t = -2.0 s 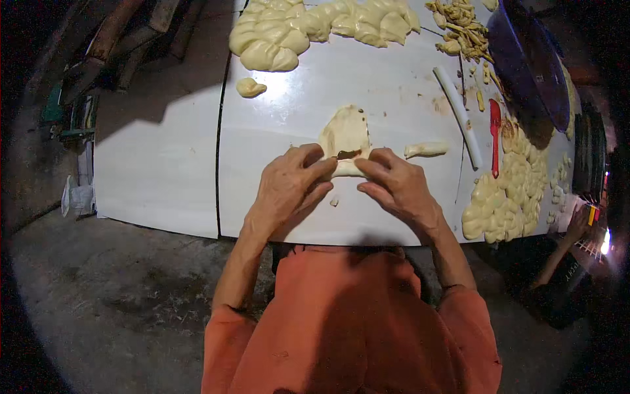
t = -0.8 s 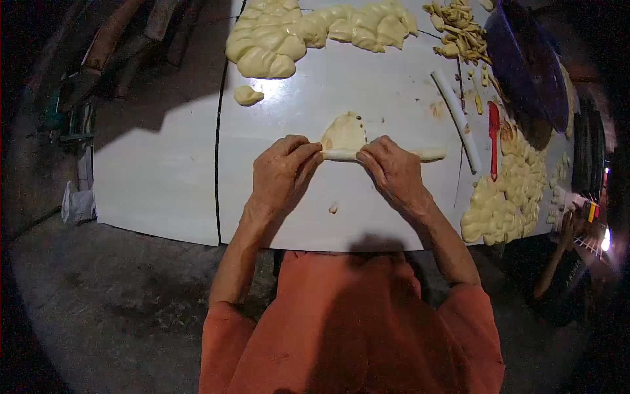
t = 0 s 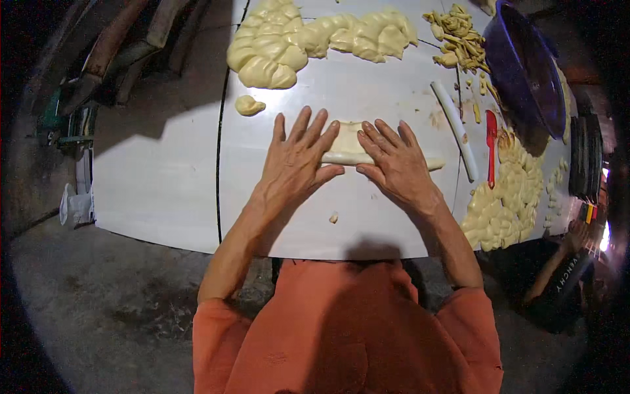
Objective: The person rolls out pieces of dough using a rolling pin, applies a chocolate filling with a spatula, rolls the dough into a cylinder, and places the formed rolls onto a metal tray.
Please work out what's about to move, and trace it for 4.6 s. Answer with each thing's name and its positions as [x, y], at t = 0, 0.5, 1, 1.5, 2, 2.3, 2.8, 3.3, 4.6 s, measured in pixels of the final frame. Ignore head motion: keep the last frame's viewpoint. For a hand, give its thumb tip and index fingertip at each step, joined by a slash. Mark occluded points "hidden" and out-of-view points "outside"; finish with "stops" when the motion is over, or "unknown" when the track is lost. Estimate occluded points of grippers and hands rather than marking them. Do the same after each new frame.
filled dough roll: [346, 151] [343, 144] [345, 134] [346, 120] [417, 150] [424, 151] [390, 145] [93, 3] hidden
filled dough roll: [433, 164] [433, 164] [433, 164] [433, 164] [433, 164] [445, 162] [403, 169] hidden hidden
left hand: [339, 171]/[334, 123] [321, 157]/[321, 142] [329, 155]/[334, 139] [330, 127]/[330, 110] [404, 157]/[401, 149] [408, 166]/[409, 151] [365, 163]/[368, 148] [74, 45]/[70, 34] unknown
right hand: [360, 168]/[363, 133] [364, 154]/[366, 148] [363, 153]/[359, 134] [364, 127]/[359, 113] [434, 152]/[428, 143] [434, 167]/[432, 145] [411, 157]/[405, 136] unknown

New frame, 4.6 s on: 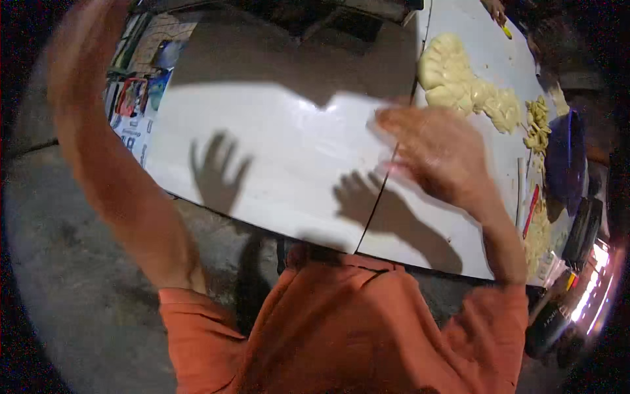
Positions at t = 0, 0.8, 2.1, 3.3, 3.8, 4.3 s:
clear plastic bag: hidden hidden [388, 213] [407, 209] [407, 196] [252, 226]
right hand: [379, 165]/[373, 129] [432, 234]/[459, 208] [380, 257]/[398, 177] [386, 235]/[400, 199] [388, 215]/[392, 190] [262, 252]/[254, 234]

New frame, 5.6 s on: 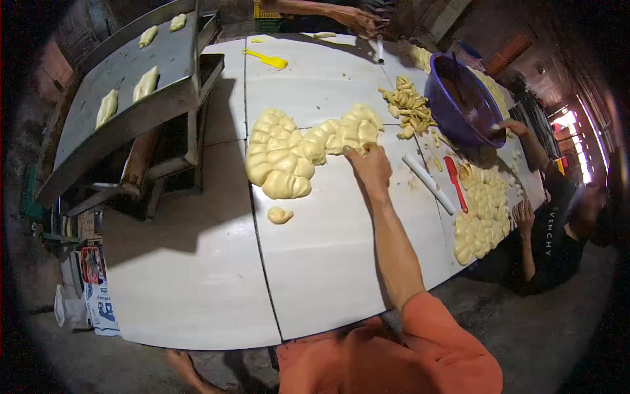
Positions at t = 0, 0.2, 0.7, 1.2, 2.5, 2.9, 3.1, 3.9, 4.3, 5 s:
piece of dough: hidden hidden [369, 146] [373, 155] [359, 257] [360, 257] [361, 252] stops
white rolling pin: [429, 183] [429, 183] [429, 183] [429, 183] [429, 183] [429, 183] [429, 183] [355, 251] [343, 228] [369, 279]
left hand: [178, 352]/[169, 353] [184, 360]/[173, 355] [331, 195]/[323, 174] [354, 152]/[358, 136] [341, 273]/[336, 256] [364, 291]/[351, 261] [369, 293]/[353, 265] [339, 253]/[323, 231] [332, 209]/[315, 178] [364, 293]/[345, 271]
right hand: [348, 150]/[367, 148] [361, 151]/[366, 153] [360, 146]/[366, 144] [363, 163]/[371, 158] [356, 265]/[358, 249] [363, 288]/[357, 253] [413, 220]/[420, 197] [361, 242]/[359, 216] [358, 233]/[352, 212] [379, 277]/[370, 262]

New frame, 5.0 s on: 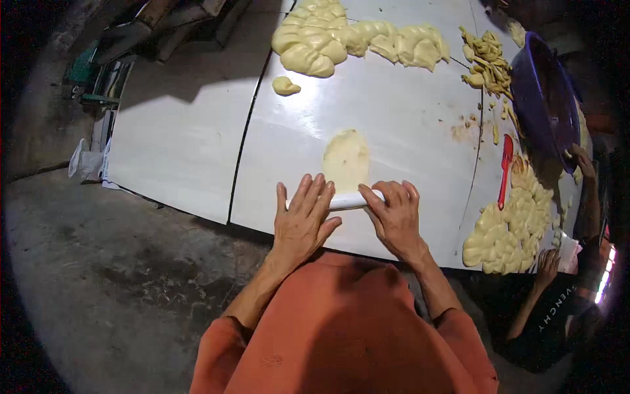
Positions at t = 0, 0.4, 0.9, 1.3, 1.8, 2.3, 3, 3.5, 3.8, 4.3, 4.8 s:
piece of dough: hidden hidden hidden hidden hidden [439, 55] [441, 171] [409, 191] [414, 185] [420, 181] [420, 181]
white rolling pin: [346, 201] [346, 163] [343, 108] [403, 100] [423, 93] [446, 114] stops
left hand: [339, 220]/[329, 182] [335, 163]/[320, 127] [339, 70]/[337, 40] [348, 158]/[347, 119] [351, 150]/[343, 114] [426, 65]/[433, 44] [431, 84]/[432, 58] [397, 180]/[398, 158] [408, 207]/[413, 173] [409, 223]/[412, 184] [410, 212]/[414, 177]
right hand: [366, 212]/[362, 187] [363, 164]/[372, 133] [363, 119]/[365, 88] [364, 144]/[377, 110] [410, 111]/[412, 104] [435, 54]/[444, 52] [443, 173]/[437, 166] [414, 188]/[413, 180] [409, 210]/[420, 171] [430, 176]/[444, 150] [417, 194]/[430, 161]

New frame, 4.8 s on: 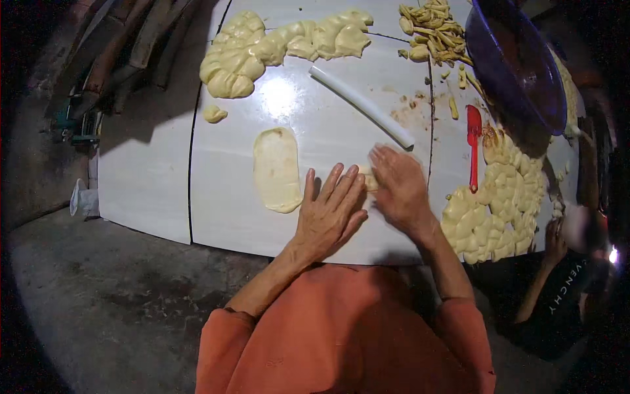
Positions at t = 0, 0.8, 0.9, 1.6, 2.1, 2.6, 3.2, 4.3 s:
white rolling pin: [362, 106] [353, 135] [366, 177] [359, 138] [368, 200] [362, 191] [357, 126] [381, 196]
left hand: [360, 211]/[356, 174] [354, 208]/[348, 171] [352, 200]/[342, 164] [348, 122]/[337, 82] [354, 195]/[344, 161] [352, 197]/[333, 165] [333, 75]/[321, 53] [347, 222]/[334, 179]
right hand: [363, 191]/[369, 154] [389, 159]/[388, 134] [387, 188]/[383, 160] [376, 158]/[376, 133] [381, 211]/[382, 179] [377, 195]/[375, 163] [371, 72]/[384, 50] [401, 213]/[402, 190]

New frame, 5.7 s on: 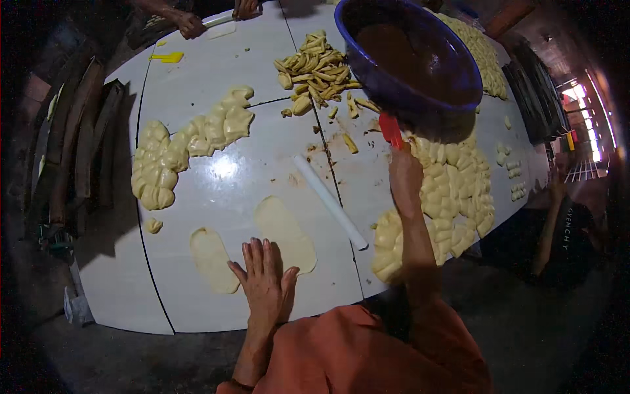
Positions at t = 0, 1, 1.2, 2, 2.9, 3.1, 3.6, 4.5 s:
red spatula: [393, 134] [414, 73] [400, 82] [410, 78] [313, 239] [314, 245] [320, 248] [392, 76]
left hand: [291, 268]/[263, 242] [301, 298]/[293, 279] [298, 300]/[292, 285] [298, 298]/[289, 284] [300, 294]/[292, 280] [322, 291]/[306, 265] [317, 280]/[297, 247] [302, 296]/[290, 276]
right hand: [394, 150]/[401, 149] [422, 78]/[427, 77] [403, 92]/[407, 85] [418, 81]/[433, 94] [333, 241]/[343, 233] [332, 250]/[345, 242] [338, 252]/[349, 243] [397, 80]/[406, 76]

